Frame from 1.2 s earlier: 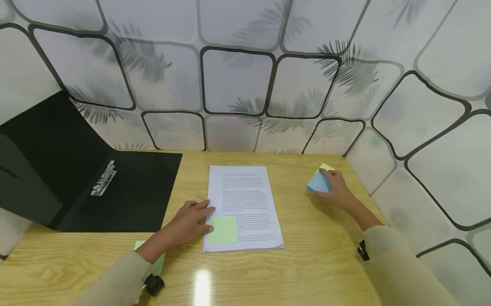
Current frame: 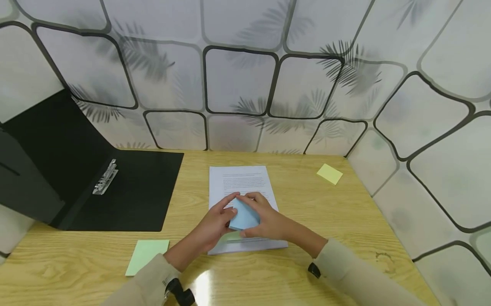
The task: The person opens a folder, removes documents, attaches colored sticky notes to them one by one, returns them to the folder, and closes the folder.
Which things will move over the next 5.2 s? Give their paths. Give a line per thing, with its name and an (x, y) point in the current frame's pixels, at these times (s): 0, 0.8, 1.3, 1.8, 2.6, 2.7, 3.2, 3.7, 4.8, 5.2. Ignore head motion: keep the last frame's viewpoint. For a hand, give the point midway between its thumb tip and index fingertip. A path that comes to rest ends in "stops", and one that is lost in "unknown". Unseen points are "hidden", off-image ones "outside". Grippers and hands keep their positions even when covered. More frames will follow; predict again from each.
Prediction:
blue sticky note pad: (243, 216) (243, 220) (243, 227) (241, 228) (236, 229) (235, 229) (217, 230) (138, 242) (104, 258) (104, 258)
single blue sticky note: hidden (245, 214) (247, 211) (248, 211) (247, 207) (247, 206) (255, 186) (260, 189) (261, 190) (254, 194)
left hand: (238, 200) (236, 200) (238, 204) (236, 209) (230, 212) (229, 212) (207, 215) (127, 227) (139, 219) (223, 203)
right hand: (238, 213) (239, 217) (249, 205) (250, 207) unknown

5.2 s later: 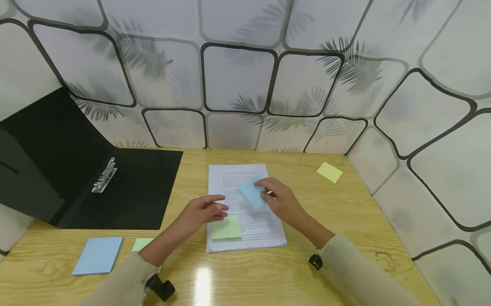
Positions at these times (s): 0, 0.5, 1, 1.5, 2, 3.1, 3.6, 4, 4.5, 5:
single blue sticky note: (253, 192) (242, 198) (244, 208) (250, 200) stops
left hand: (222, 201) (238, 195) (237, 193) (239, 188) (240, 192) (239, 192) (238, 190) (237, 189) (245, 198) (252, 227)
right hand: (257, 191) (250, 209) (253, 199) (257, 188) (257, 191) (251, 191) (259, 190) (259, 190) (266, 191) unknown

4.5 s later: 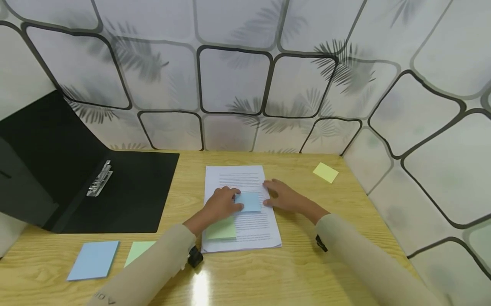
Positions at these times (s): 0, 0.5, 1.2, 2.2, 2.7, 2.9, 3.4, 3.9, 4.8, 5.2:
top page of stapled white document: (240, 206) (240, 206) (241, 207) (240, 205) (236, 201) (233, 198) (204, 183) (164, 175) (158, 185) (155, 190)
left hand: (242, 199) (249, 228) (248, 235) (239, 220) (231, 206) (223, 203) (178, 187) (124, 187) unknown

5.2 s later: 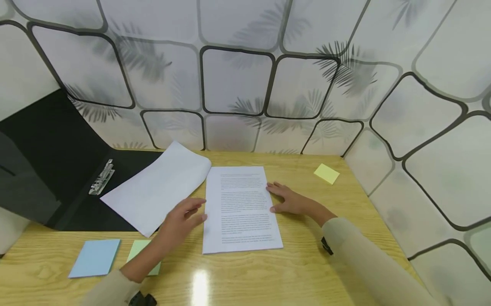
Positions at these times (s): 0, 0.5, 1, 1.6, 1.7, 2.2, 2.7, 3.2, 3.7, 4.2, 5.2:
yellow sticky note pad: (327, 173) (327, 173) (327, 173) (325, 173) (325, 173) (322, 174) (282, 179) (238, 212) (237, 218) (234, 224) (234, 227)
left hand: (204, 208) (212, 225) (211, 227) (212, 227) (211, 227) (212, 227) (218, 210) (229, 205) (228, 206) (227, 204) (226, 210)

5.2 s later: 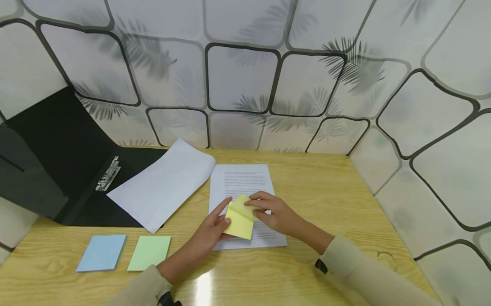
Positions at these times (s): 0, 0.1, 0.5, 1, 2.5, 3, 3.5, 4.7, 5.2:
yellow sticky note pad: (239, 224) (238, 224) (238, 228) (235, 228) (64, 244) (57, 250) (50, 256) stops
single yellow sticky note: (245, 207) (245, 207) (245, 206) (244, 205) (261, 196) (261, 197) (261, 198) (243, 204) (245, 211)
left hand: (231, 207) (231, 208) (230, 211) (227, 213) (43, 233) unknown
right hand: (248, 209) (249, 208) (251, 205) (251, 202) (266, 193) (266, 194) (266, 196) (251, 213) (252, 203)

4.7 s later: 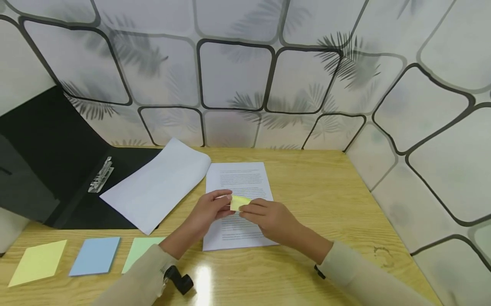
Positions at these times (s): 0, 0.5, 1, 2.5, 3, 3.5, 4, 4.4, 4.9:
single yellow sticky note: (239, 203) (241, 211) stops
left hand: (232, 194) (232, 198) (231, 199) (233, 202) (231, 201) (230, 200) (155, 186) (115, 189) (117, 198)
right hand: (247, 213) (248, 203) (250, 199) (242, 201) (247, 200) (256, 194) (267, 197) stops

